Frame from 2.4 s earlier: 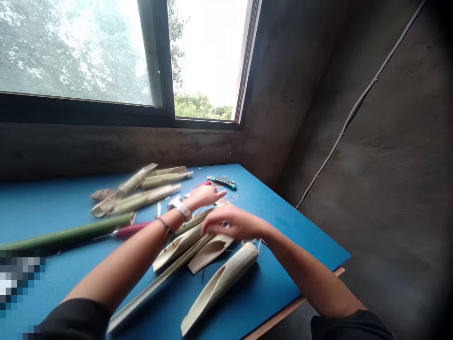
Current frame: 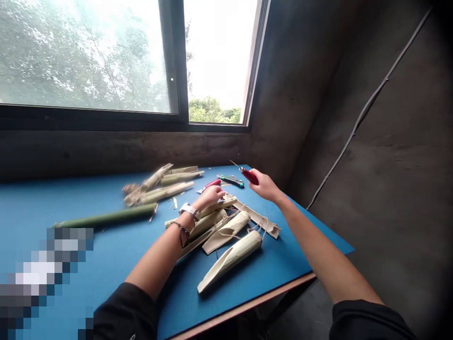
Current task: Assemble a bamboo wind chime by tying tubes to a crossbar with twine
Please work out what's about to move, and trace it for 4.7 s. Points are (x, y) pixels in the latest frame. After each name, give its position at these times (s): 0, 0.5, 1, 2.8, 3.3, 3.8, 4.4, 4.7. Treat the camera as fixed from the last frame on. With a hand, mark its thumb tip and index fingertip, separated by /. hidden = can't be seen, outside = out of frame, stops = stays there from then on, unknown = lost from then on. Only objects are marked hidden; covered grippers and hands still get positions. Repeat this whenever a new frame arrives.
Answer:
red-handled knife: (248, 175) (246, 191) (242, 191) (240, 194) (242, 190) (243, 189) (238, 184) (261, 184)
left hand: (226, 192)/(224, 198) (223, 188)/(224, 195) (225, 189)/(223, 196) (224, 188)/(220, 197) (230, 186)/(229, 194) (233, 187)/(230, 195) (233, 187)/(230, 194) (234, 187)/(234, 197)
right hand: (249, 183)/(246, 178) (240, 194)/(249, 192) (237, 195)/(244, 192) (236, 198)/(239, 196) (238, 192)/(242, 192) (238, 192)/(242, 191) (241, 184)/(247, 184) (259, 184)/(262, 187)

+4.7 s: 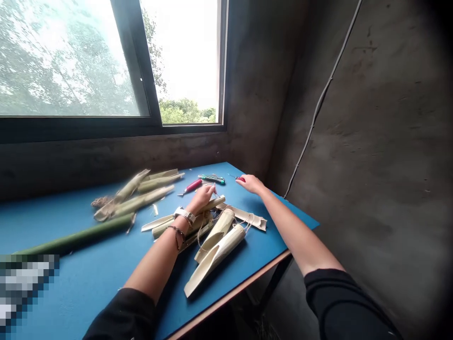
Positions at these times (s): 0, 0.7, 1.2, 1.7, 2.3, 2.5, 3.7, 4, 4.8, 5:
bamboo wind chime: (211, 232) (211, 233) (211, 233) (211, 233) (207, 234) (209, 234) (194, 170) (185, 169) (189, 151) (192, 168)
red-handled knife: (241, 179) (239, 201) stops
short twine offcut: hidden hidden hidden hidden (172, 171) (149, 162) hidden hidden hidden hidden
left hand: (215, 186)/(217, 196) (216, 195)/(212, 200) (216, 195)/(212, 198) (214, 194)/(209, 199) (173, 177)/(175, 176) (150, 170)/(151, 164) (164, 128)/(156, 109) (165, 121)/(156, 118) (164, 82)/(157, 77) (161, 92)/(153, 85)
right hand: (238, 180)/(242, 183) (215, 194)/(217, 201) (216, 194)/(216, 201) (218, 194)/(218, 201) (239, 216)/(236, 213) (241, 214)/(237, 215) (202, 123)/(202, 123) (200, 116)/(199, 115) (271, 44)/(255, 48) (225, 140)/(218, 120)

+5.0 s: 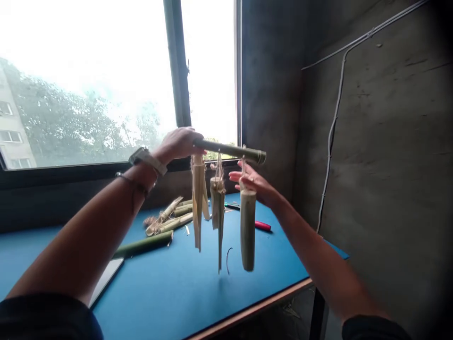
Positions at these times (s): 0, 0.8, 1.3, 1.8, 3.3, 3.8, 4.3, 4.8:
bamboo wind chime: (221, 191) (219, 214) (206, 192) (206, 193) (172, 188) (196, 181) (214, 182) (241, 184)
twine bundle: (150, 223) (150, 223) (150, 223) (150, 223) (150, 223) (150, 223) (155, 227) (156, 215)
left hand: (207, 150)/(202, 146) (203, 183)/(194, 159) (182, 187)/(162, 160) unknown
right hand: (241, 174)/(237, 161) (239, 183)/(240, 172) (227, 153)/(238, 146) (214, 153)/(225, 153) (183, 167)/(192, 172) (203, 164)/(211, 171) unknown

